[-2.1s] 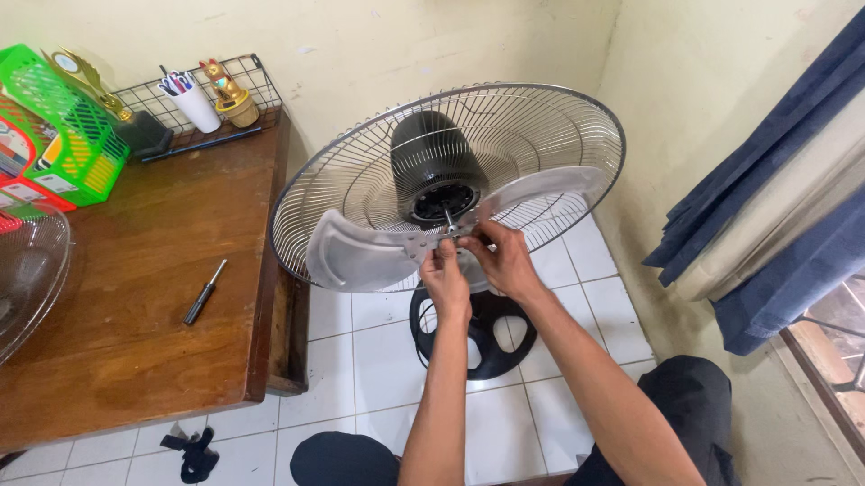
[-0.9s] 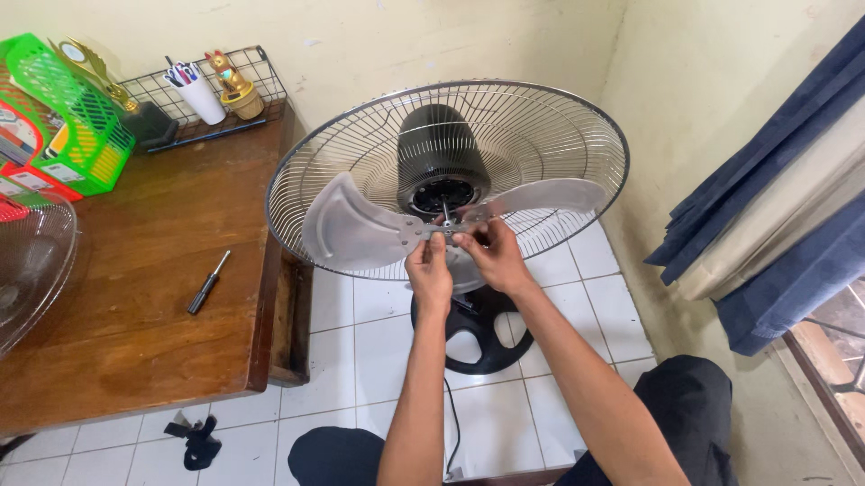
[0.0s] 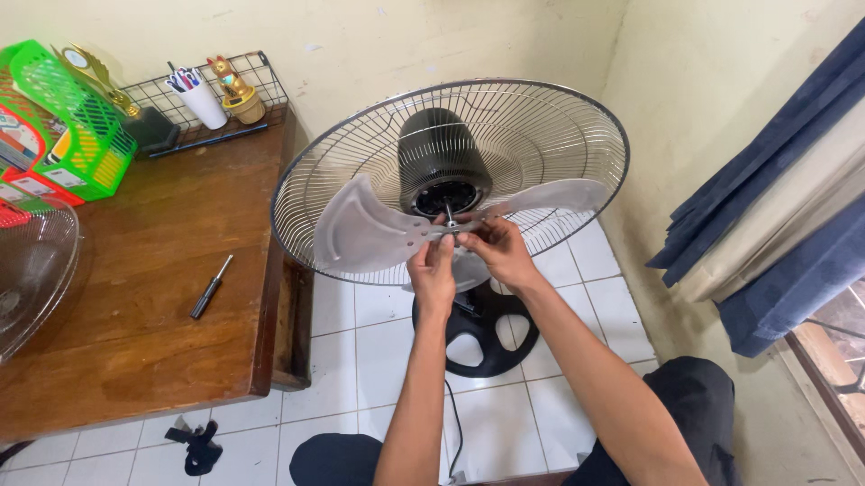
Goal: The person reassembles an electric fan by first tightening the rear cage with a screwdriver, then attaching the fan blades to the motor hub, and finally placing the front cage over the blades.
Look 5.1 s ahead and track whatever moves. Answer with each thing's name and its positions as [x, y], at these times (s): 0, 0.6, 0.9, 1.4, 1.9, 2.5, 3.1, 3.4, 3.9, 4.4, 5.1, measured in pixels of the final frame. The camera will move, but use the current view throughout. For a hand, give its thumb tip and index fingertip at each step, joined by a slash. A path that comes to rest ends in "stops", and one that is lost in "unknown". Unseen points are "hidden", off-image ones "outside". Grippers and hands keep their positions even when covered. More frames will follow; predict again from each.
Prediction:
left hand: [449, 237]/[443, 219] [449, 237]/[447, 228] [449, 234]/[445, 222] [451, 235]/[451, 239] [448, 236]/[448, 244] [455, 233]/[443, 241] [452, 237]/[433, 232] [448, 233]/[438, 238] [449, 236]/[438, 225] stops
right hand: [460, 236]/[457, 220] [461, 236]/[463, 230] [456, 234]/[462, 227] [458, 236]/[461, 233] [456, 238]/[462, 234] [478, 235]/[482, 217] [463, 237]/[469, 232] [468, 232]/[464, 228] [467, 234]/[467, 226] [462, 231]/[458, 217] [456, 231]/[460, 217]

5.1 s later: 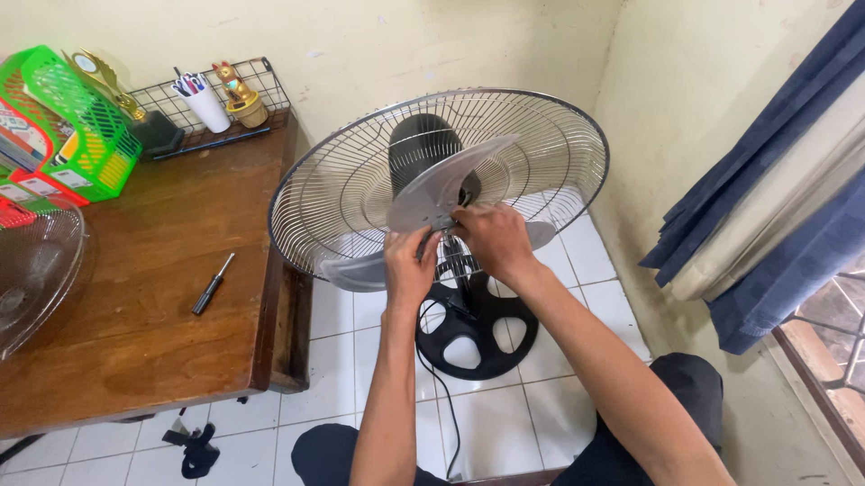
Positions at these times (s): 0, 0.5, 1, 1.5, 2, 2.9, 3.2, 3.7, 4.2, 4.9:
left hand: [437, 236]/[430, 230] [440, 240]/[435, 233] [441, 237]/[433, 231] [437, 236]/[431, 231] [440, 238]/[432, 234] [454, 265]/[438, 249] [454, 241]/[445, 231] [438, 236]/[435, 234] [447, 239]/[440, 237] [437, 239]/[430, 234]
right hand: [451, 231]/[455, 218] [453, 234]/[454, 219] [454, 234]/[457, 220] [450, 235]/[457, 221] [454, 236]/[460, 225] [436, 274]/[425, 255] [440, 230]/[443, 220] [463, 224]/[461, 220] [469, 226]/[463, 221] [454, 232]/[457, 225]

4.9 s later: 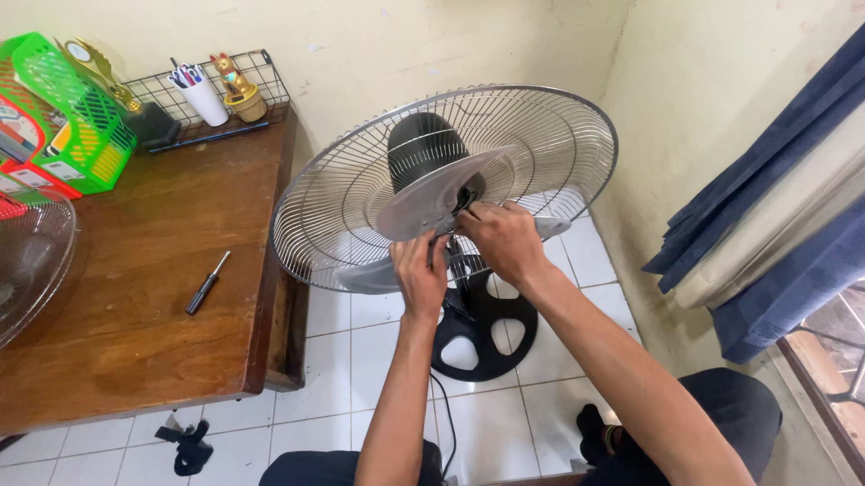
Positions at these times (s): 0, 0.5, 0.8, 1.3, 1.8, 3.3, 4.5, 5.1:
left hand: [444, 237]/[437, 232] [449, 233]/[441, 229] [444, 236]/[436, 232] [444, 235]/[446, 216] [458, 263]/[432, 244] [447, 241]/[432, 233] [437, 227]/[429, 221] [445, 226]/[438, 221]
right hand: [461, 230]/[465, 223] [464, 228]/[468, 219] [459, 236]/[470, 231] [458, 237]/[472, 231] [442, 259]/[430, 236] [463, 224]/[460, 216] [454, 228]/[460, 216] [460, 228]/[468, 215]

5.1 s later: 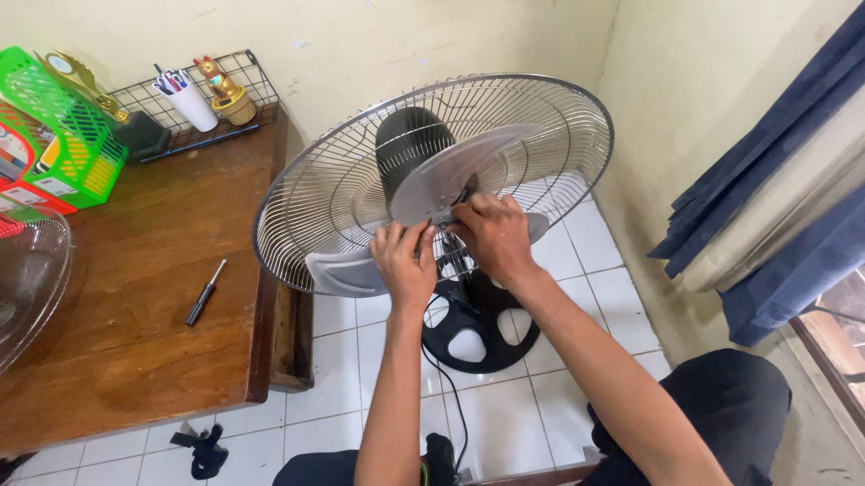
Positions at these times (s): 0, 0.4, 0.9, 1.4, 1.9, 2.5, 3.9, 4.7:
left hand: [434, 228]/[428, 223] [433, 220]/[427, 211] [433, 222]/[423, 216] [435, 220]/[429, 212] [436, 224]/[429, 217] [434, 239]/[424, 217] [441, 246]/[444, 243] [430, 234]/[443, 237]
right hand: [450, 228]/[458, 216] [449, 222]/[457, 209] [451, 221]/[455, 208] [452, 222]/[458, 209] [451, 225]/[460, 213] [452, 235]/[462, 221] [496, 275]/[493, 252] [454, 232]/[464, 220]

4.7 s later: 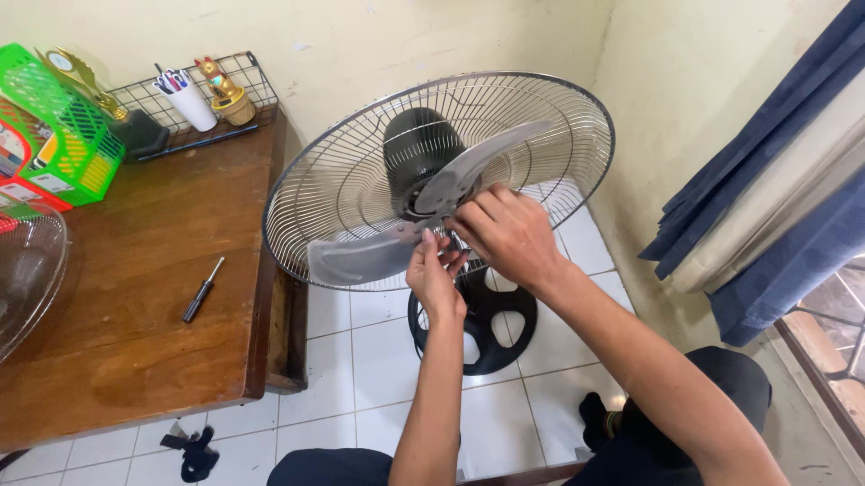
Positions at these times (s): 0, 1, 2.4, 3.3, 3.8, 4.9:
left hand: [428, 232]/[440, 236] [441, 251]/[446, 254] [442, 244]/[448, 237] [439, 233]/[428, 218] [433, 222]/[432, 218] [447, 245]/[437, 236]
right hand: [453, 227]/[463, 216] [493, 221]/[500, 207] [458, 248]/[448, 225] [461, 225]/[460, 212] [463, 220]/[458, 206] [453, 246]/[451, 234]

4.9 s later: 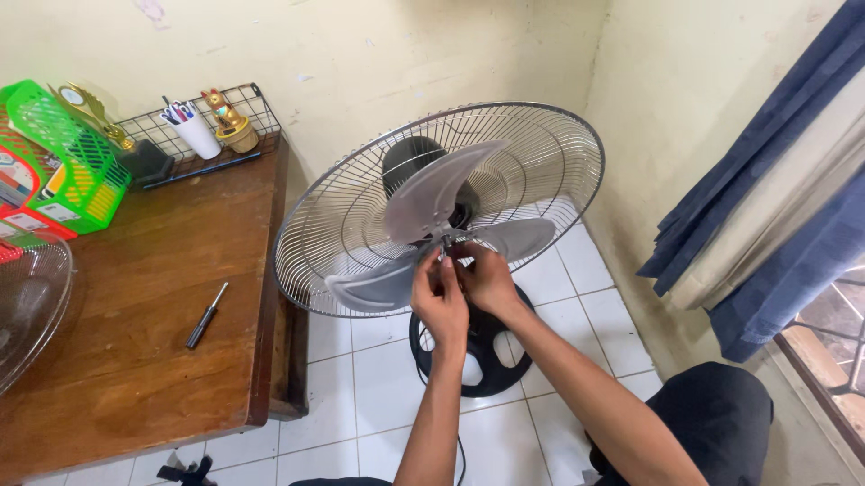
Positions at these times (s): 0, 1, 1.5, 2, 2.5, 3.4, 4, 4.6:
left hand: [448, 260]/[438, 251] [440, 236]/[436, 229] [438, 258]/[422, 245] [441, 246]/[425, 228] [438, 260]/[418, 234] [440, 315]/[397, 273] [420, 316]/[379, 269] [364, 349]/[327, 281]
right hand: [454, 260]/[451, 249] [463, 235]/[463, 229] [472, 238]/[470, 227] [466, 221]/[468, 208] [474, 238]/[467, 204] [489, 294]/[502, 244] [474, 303]/[493, 246] [426, 319]/[455, 253]

